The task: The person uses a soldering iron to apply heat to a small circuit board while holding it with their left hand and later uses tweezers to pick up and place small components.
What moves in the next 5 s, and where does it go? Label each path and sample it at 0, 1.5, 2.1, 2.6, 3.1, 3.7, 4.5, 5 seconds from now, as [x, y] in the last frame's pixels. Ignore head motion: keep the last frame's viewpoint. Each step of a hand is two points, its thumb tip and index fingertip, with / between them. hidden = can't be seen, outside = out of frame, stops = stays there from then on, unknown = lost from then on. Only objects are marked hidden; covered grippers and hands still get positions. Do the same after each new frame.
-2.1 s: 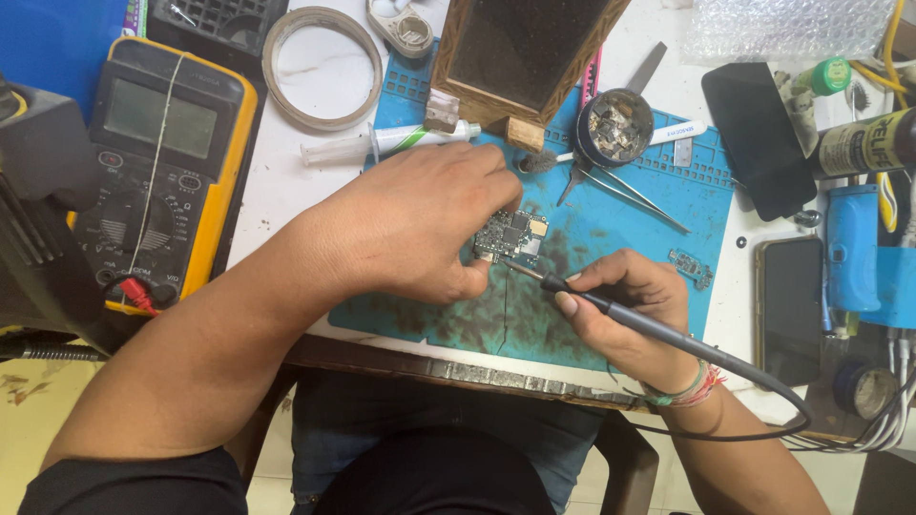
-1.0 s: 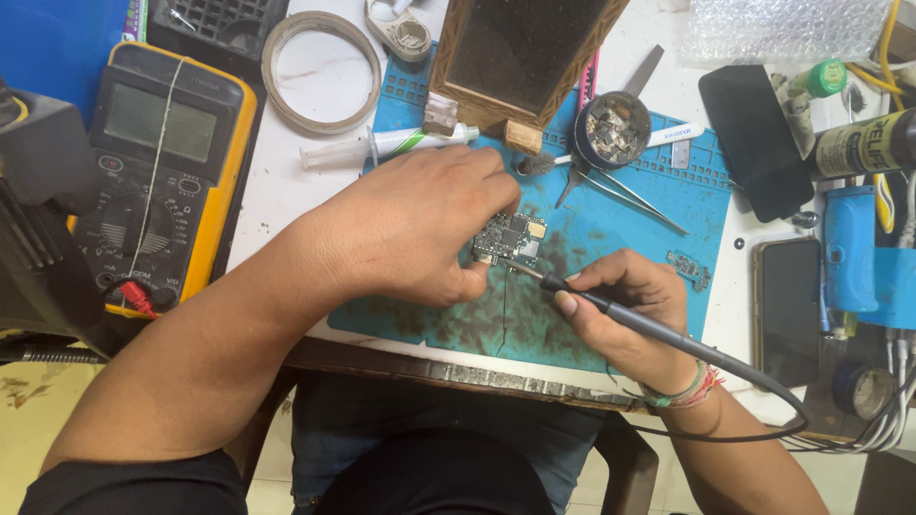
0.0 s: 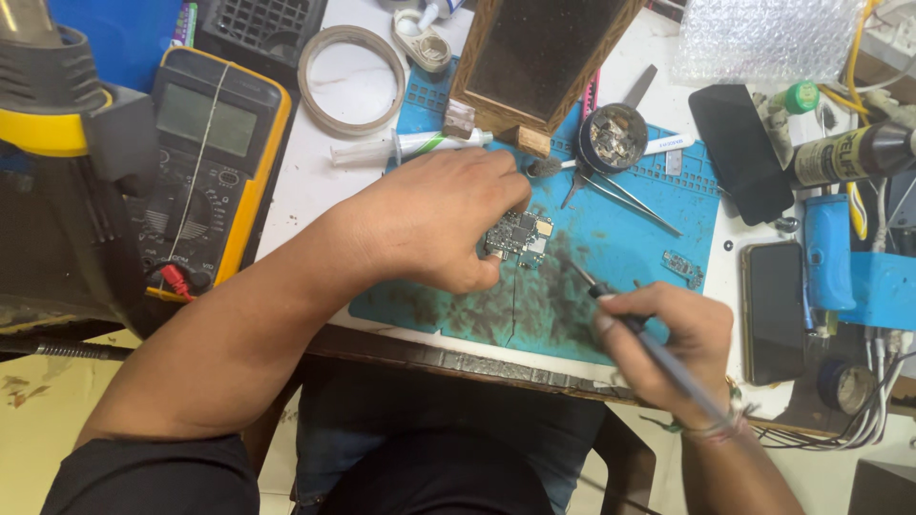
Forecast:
soldering iron: [644, 342] [635, 282] [625, 305] [626, 304] [626, 307] [673, 228] [539, 73] hidden
small circuit board: [520, 236] [520, 234] [521, 233] [522, 232] [522, 233] [516, 231] [503, 236] [531, 282]
left hand: [490, 265]/[502, 207] [486, 263]/[499, 208] [486, 265]/[499, 208] [486, 266]/[501, 206] [486, 265]/[500, 204] [487, 260]/[497, 200] [476, 261]/[482, 200] [356, 411]/[341, 408]
right hand: [609, 312]/[612, 304] [590, 274]/[600, 265] [569, 292]/[582, 284] [570, 293]/[582, 283] [572, 293]/[584, 284] [646, 225]/[671, 207] [495, 73]/[500, 60] unknown

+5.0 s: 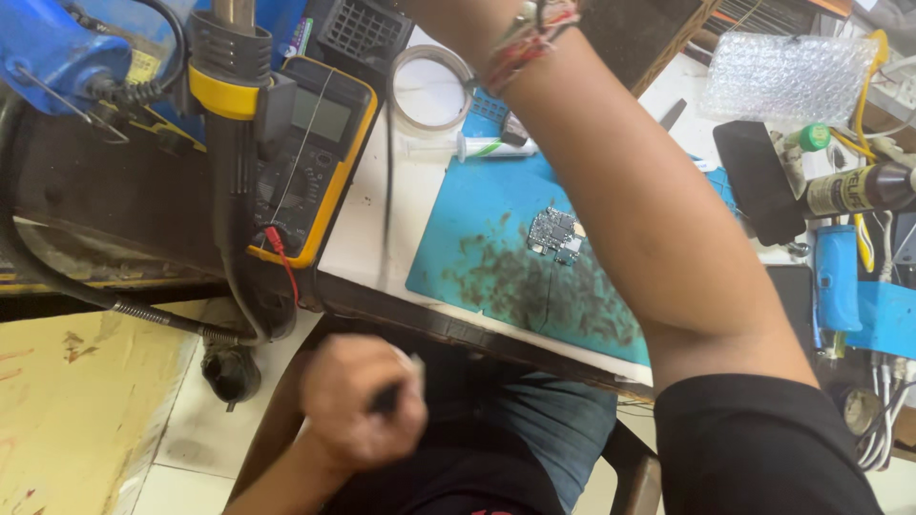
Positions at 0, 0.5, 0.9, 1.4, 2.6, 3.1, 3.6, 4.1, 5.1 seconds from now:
small circuit board: [555, 235] [555, 235] [555, 235] [555, 235] [555, 235] [555, 235] hidden hidden [582, 240]
metal tweezers: [655, 211] [655, 211] [655, 211] [747, 248] [699, 238] [693, 231] [695, 219] [693, 218] [664, 255]
round tin of small parts: [639, 159] [639, 159] [639, 159] [638, 171] [616, 212] stops
left hand: [416, 371]/[408, 363] [532, 413]/[533, 404] [590, 274]/[582, 232] [643, 212]/[607, 136] [611, 246]/[584, 197] [611, 247]/[589, 198] [609, 242]/[598, 182] [608, 243]/[603, 170] [541, 266]/[550, 218]

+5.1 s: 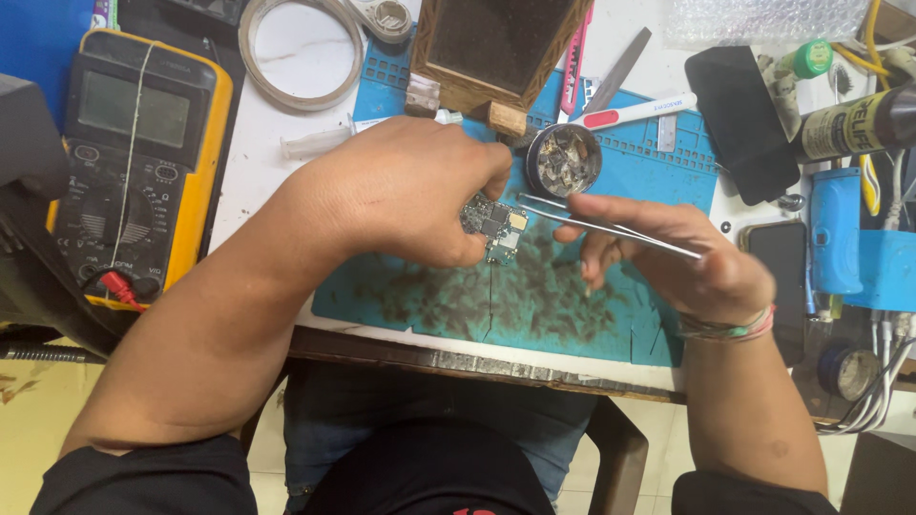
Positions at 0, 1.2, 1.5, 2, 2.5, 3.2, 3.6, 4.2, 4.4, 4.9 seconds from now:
metal tweezers: [611, 227] [558, 245] [557, 248] [559, 246] [561, 244] [571, 238] [577, 231] stops
right hand: [721, 252]/[582, 206] [545, 254]/[543, 238] [543, 257]/[541, 240] [543, 255]/[540, 238] [547, 250]/[545, 236] [551, 243]/[551, 228] [556, 236]/[557, 222] stops

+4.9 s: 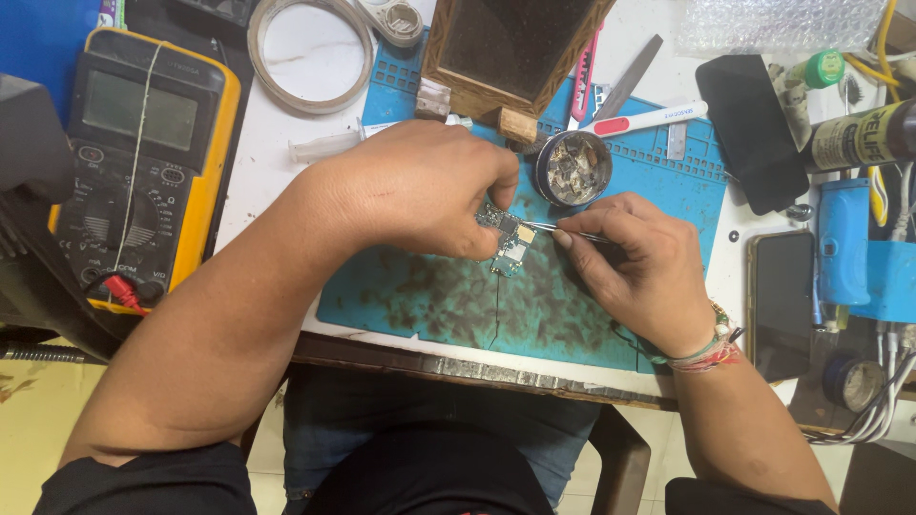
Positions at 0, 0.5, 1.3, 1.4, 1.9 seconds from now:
metal tweezers: [590, 236] [590, 235] [606, 213] [594, 225] [573, 243]
left hand: [480, 244]/[491, 201] [481, 244]/[492, 202] [499, 280]/[489, 211] [491, 282]/[492, 220] [492, 287]/[499, 228]
right hand: [567, 239]/[568, 226] [568, 239]/[571, 227] [584, 217]/[590, 205] [579, 229]/[583, 219] [574, 252]/[575, 243]

